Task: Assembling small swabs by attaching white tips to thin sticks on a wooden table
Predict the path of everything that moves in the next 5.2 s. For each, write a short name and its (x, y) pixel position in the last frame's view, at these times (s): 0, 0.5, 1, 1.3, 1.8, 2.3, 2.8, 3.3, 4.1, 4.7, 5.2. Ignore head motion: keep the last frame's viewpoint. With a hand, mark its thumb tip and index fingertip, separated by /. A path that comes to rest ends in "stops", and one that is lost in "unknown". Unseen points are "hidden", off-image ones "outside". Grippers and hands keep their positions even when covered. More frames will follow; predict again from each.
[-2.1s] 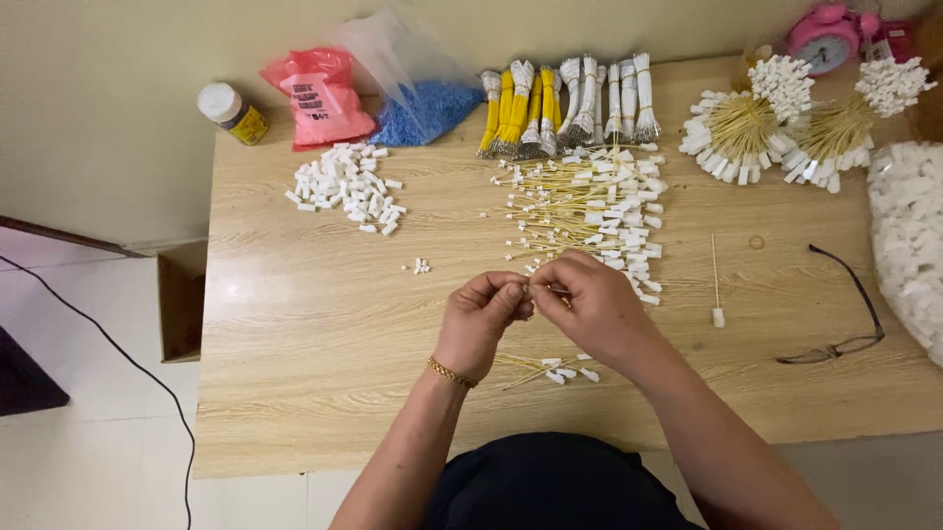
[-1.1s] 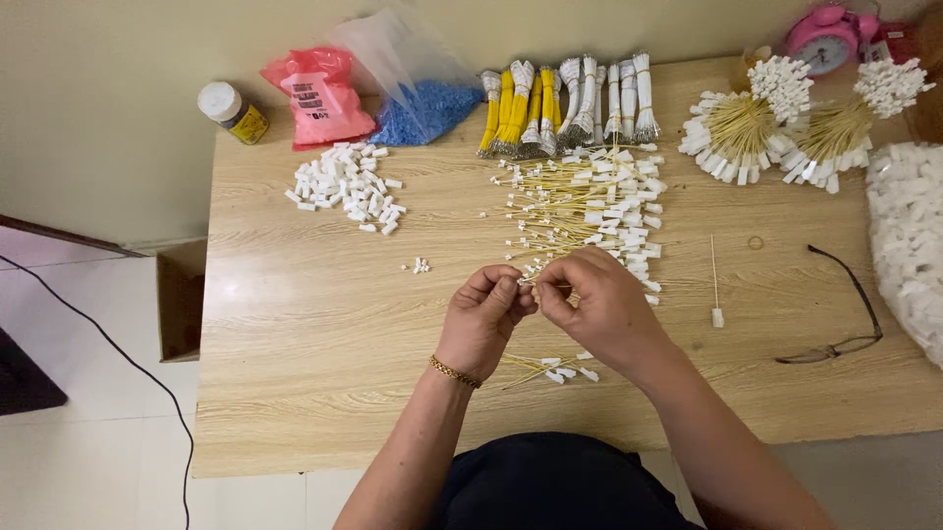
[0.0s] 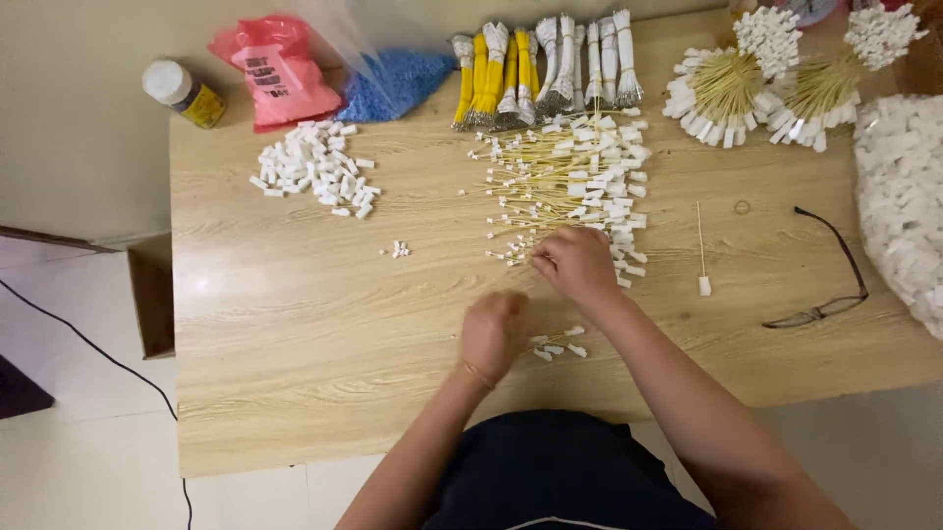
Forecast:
thin stick swab with white tip: (551, 336) (557, 335) (560, 340) (560, 341) (558, 319) (557, 286) (528, 303) (540, 283) (553, 292) (556, 287) (560, 283)
left hand: (531, 311)/(528, 303) (540, 349)/(532, 334) (529, 342)/(528, 336) (534, 352)/(526, 329) (547, 295)/(556, 286) (483, 285)/(484, 284) (510, 290)/(507, 292) (383, 263)/(371, 248) (494, 263)/(500, 254) (502, 270)/(510, 260) (503, 267)/(513, 259)
right hand: (535, 260)/(540, 256) (573, 338)/(574, 332) (572, 337)/(573, 328) (574, 337)/(576, 328) (572, 302)/(563, 285) (595, 279)/(592, 254) (520, 296)/(519, 294) (535, 266)/(533, 261) (530, 278)/(531, 278) (535, 277)/(534, 289) (543, 272)/(538, 282)

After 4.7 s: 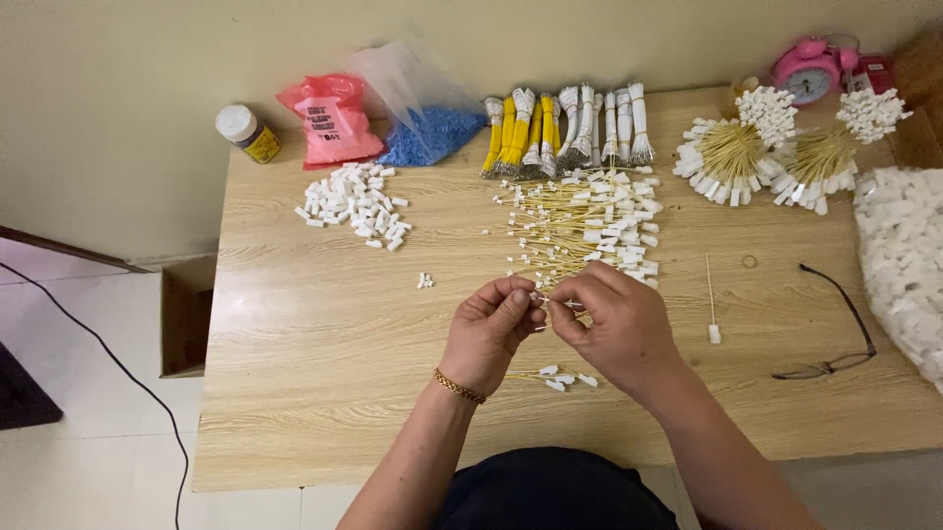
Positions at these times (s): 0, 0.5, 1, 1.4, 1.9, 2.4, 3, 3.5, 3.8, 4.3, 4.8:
thin stick swab with white tip: (575, 302) (576, 301) (573, 306) (584, 304) (582, 301) (592, 284) (583, 292) (567, 304) (567, 302) hidden hidden
thin stick swab with white tip: (557, 375) (557, 375) (557, 375) (557, 375) (557, 375) (557, 375) (557, 375) (557, 375) (555, 371) (577, 316) (585, 296)
left hand: (523, 293)/(531, 286) (524, 291)/(533, 285) (533, 297)/(538, 293) (517, 284)/(525, 280) (521, 289)/(528, 285) (526, 290)/(532, 286) (531, 295)/(536, 289) (533, 295)/(535, 292) (523, 297)/(520, 279) (578, 316)/(578, 305) (514, 307)/(517, 309)
right hand: (555, 296)/(554, 305) (562, 292)/(558, 299) (561, 291)/(557, 300) (551, 298)/(547, 296) (549, 293)/(553, 294) (557, 292)/(561, 299) (557, 291)/(560, 300) (557, 303)/(559, 296) (583, 383)/(588, 368) (599, 326)/(592, 305) (635, 298)/(634, 274)

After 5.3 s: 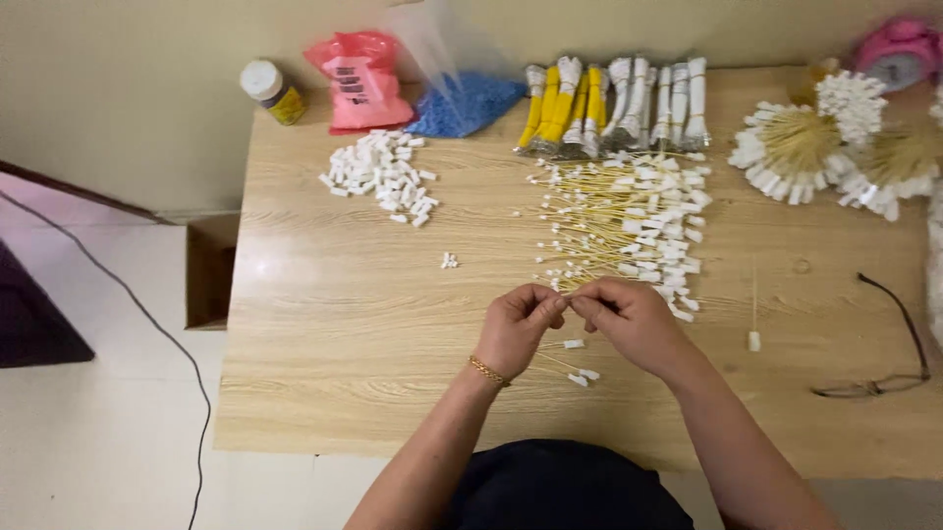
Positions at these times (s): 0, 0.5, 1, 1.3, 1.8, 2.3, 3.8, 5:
thin stick swab with white tip: (592, 306) (605, 304) (615, 298) (628, 312) (639, 314) (651, 312) (648, 296) (619, 305)
tiny white tip: hidden hidden hidden (544, 286) (569, 303) (574, 307) hidden hidden
left hand: (562, 300)/(561, 303) (471, 268)/(460, 260) (447, 264)/(443, 261) (548, 290)/(541, 280) (564, 310)/(565, 296) (567, 311)/(570, 299) (566, 296)/(571, 287) (557, 302)/(560, 295)
right hand: (575, 302)/(574, 306) (593, 298)/(594, 298) (593, 297)/(593, 292) (596, 311)/(598, 305) (609, 317)/(607, 325) (614, 313)/(612, 330) (606, 300)/(615, 308) (583, 300)/(592, 303)

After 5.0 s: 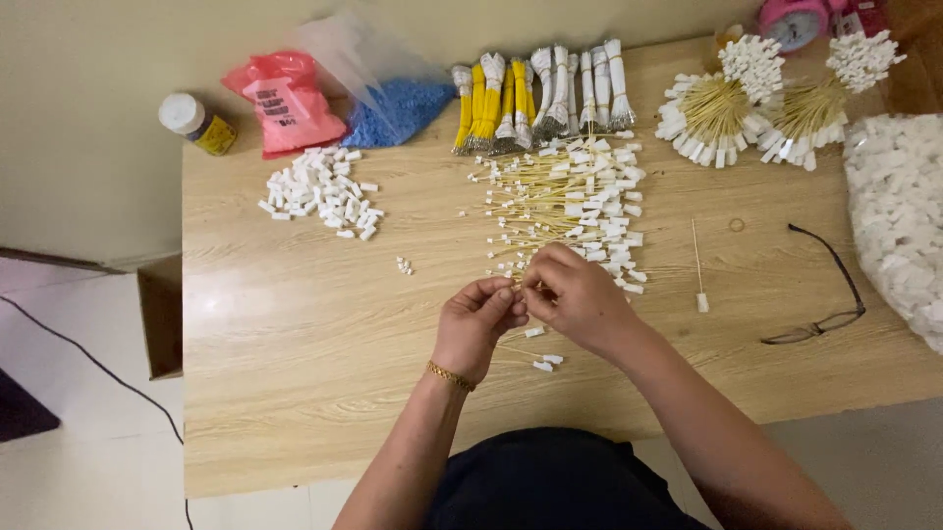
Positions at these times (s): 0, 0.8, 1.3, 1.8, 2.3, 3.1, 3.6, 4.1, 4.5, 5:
thin stick swab with white tip: (560, 287) (552, 256) hidden hidden hidden hidden hidden hidden hidden hidden
thin stick swab with white tip: (508, 340) (510, 338) (526, 304) (549, 300) (534, 307) (529, 304) (551, 283) (550, 285) (557, 295) (568, 292)
left hand: (507, 293)/(509, 286) (521, 334)/(512, 327) (529, 320)/(525, 289) (511, 315)/(515, 315) (536, 308)/(543, 308) (521, 312)/(520, 308) (447, 289)/(427, 274) (425, 274)/(421, 270) (503, 288)/(508, 273) (507, 297)/(513, 283)
right hand: (525, 287)/(533, 289) (548, 257)/(544, 242) (556, 297)/(549, 280) (587, 298)/(572, 276) (565, 303)/(552, 292) (525, 307)/(520, 304) (538, 278)/(538, 281) (531, 287)/(532, 281) (524, 294)/(530, 294) (538, 295)/(535, 306)

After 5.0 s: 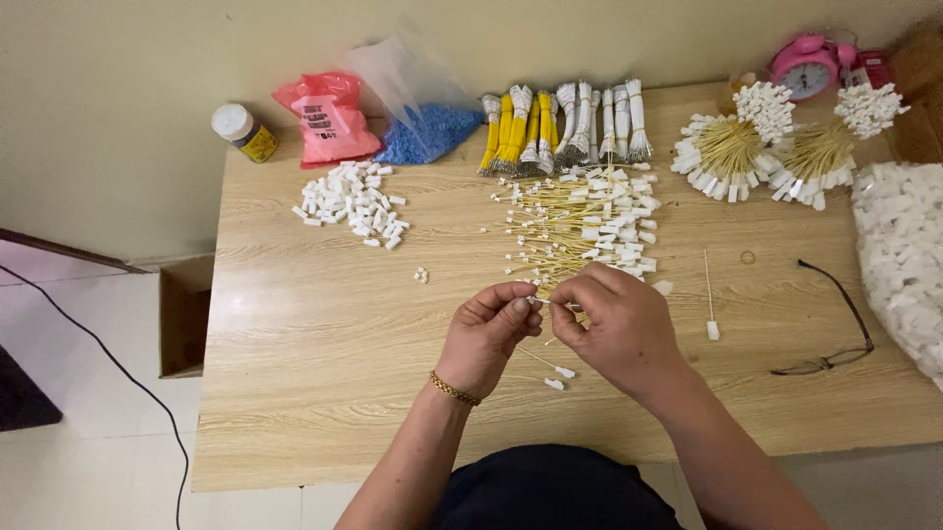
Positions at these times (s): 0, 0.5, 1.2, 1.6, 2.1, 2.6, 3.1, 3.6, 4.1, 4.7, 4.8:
thin stick swab with white tip: (586, 297) (589, 295) (584, 296) (583, 300) (591, 279) (579, 294) (575, 292) hidden hidden hidden hidden
thin stick swab with white tip: (538, 358) (538, 358) (538, 358) (538, 358) (538, 358) (538, 358) (538, 358) (545, 345) (546, 310) stops
left hand: (526, 304)/(532, 291) (528, 302)/(533, 291) (520, 283)/(525, 272) (519, 288)/(525, 276) (525, 293)/(531, 282) (529, 294)/(534, 284) (528, 278)/(530, 271) (523, 322)/(527, 305) (540, 316)/(543, 312) (519, 312)/(522, 311) (520, 313)/(519, 311)
right hand: (559, 298)/(556, 307) (557, 295)/(556, 305) (551, 291)/(544, 291) (547, 302)/(546, 299) (559, 283)/(560, 293) (554, 287)/(557, 295) (561, 334)/(562, 318) (556, 363)/(563, 352) (580, 311)/(569, 297) (528, 304)/(528, 308) (527, 303)/(527, 307)

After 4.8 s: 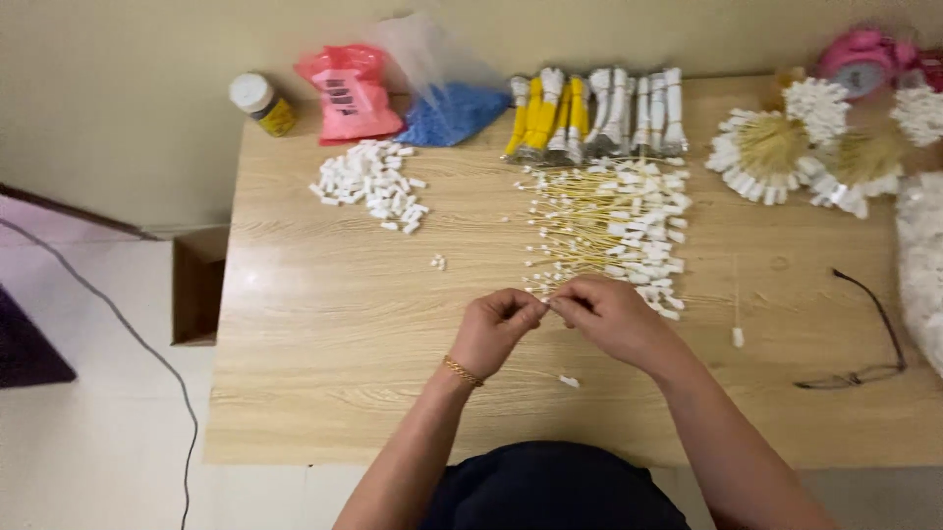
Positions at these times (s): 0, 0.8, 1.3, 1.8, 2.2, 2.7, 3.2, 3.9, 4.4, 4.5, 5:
thin stick swab with white tip: (569, 305) (587, 297) (605, 298) (630, 311) (640, 302) (643, 292) (643, 298) (645, 289) (637, 283) (636, 282) (618, 293)
left hand: (542, 309)/(541, 307) (445, 271)/(437, 267) (503, 271)/(507, 257) (549, 291)/(562, 282) (550, 292)/(563, 284) (551, 287)/(564, 278) (564, 291)/(573, 284) (548, 283)/(557, 275) (551, 286)/(559, 275) (553, 287)/(560, 276) (545, 282)/(550, 273)
right hand: (554, 302)/(553, 305) (571, 302)/(571, 302) (575, 297)/(572, 289) (594, 302)/(595, 305) (599, 297)/(596, 303) (599, 289)/(598, 296) (592, 285)/(591, 296) (586, 298)/(590, 295) (586, 292)/(590, 290) (584, 291)/(590, 291) (610, 295)/(604, 291)

